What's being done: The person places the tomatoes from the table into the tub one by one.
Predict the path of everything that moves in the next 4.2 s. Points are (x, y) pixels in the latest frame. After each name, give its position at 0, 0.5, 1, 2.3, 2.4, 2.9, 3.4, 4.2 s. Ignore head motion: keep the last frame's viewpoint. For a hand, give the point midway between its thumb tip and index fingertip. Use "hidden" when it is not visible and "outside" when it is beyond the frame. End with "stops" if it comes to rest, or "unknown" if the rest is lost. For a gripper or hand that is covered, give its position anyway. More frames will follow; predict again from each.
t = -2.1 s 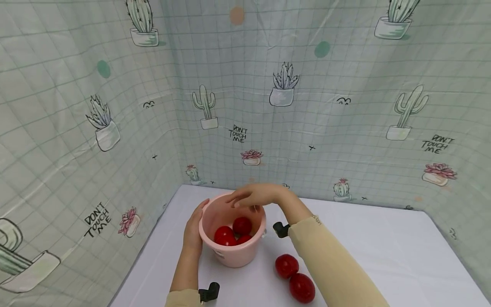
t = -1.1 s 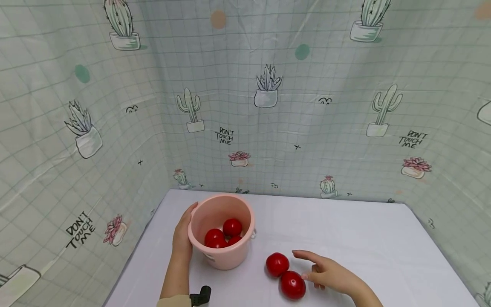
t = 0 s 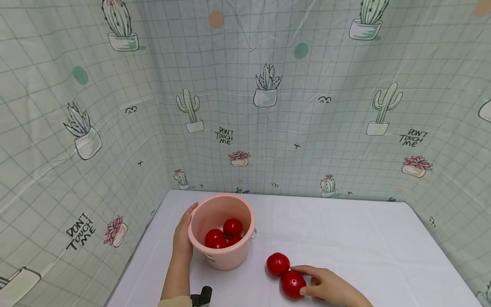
red tomato: (293, 285) (293, 285) (295, 288) (287, 257) (285, 252) (271, 229) (254, 215) (228, 212)
right hand: (296, 277) (296, 278) (298, 281) (291, 250) (289, 245) (276, 224) (259, 209) (230, 208)

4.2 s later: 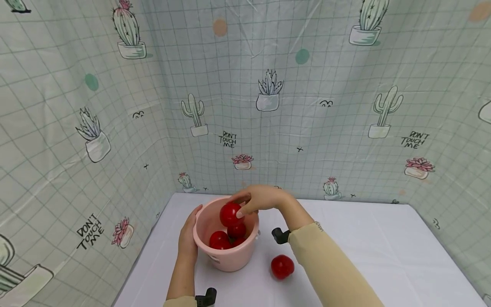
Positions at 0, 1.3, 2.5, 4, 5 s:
red tomato: (232, 214) (221, 231) (224, 228) stops
right hand: (234, 209) (220, 221) (261, 214) (286, 261) (286, 261)

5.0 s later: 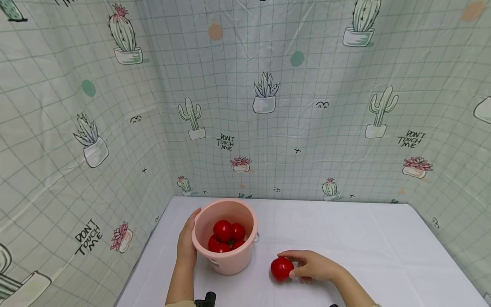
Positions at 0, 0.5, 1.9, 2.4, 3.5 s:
red tomato: (282, 269) (280, 255) (236, 206) (220, 214) (219, 243)
right hand: (285, 263) (283, 249) (239, 202) (223, 209) (215, 217)

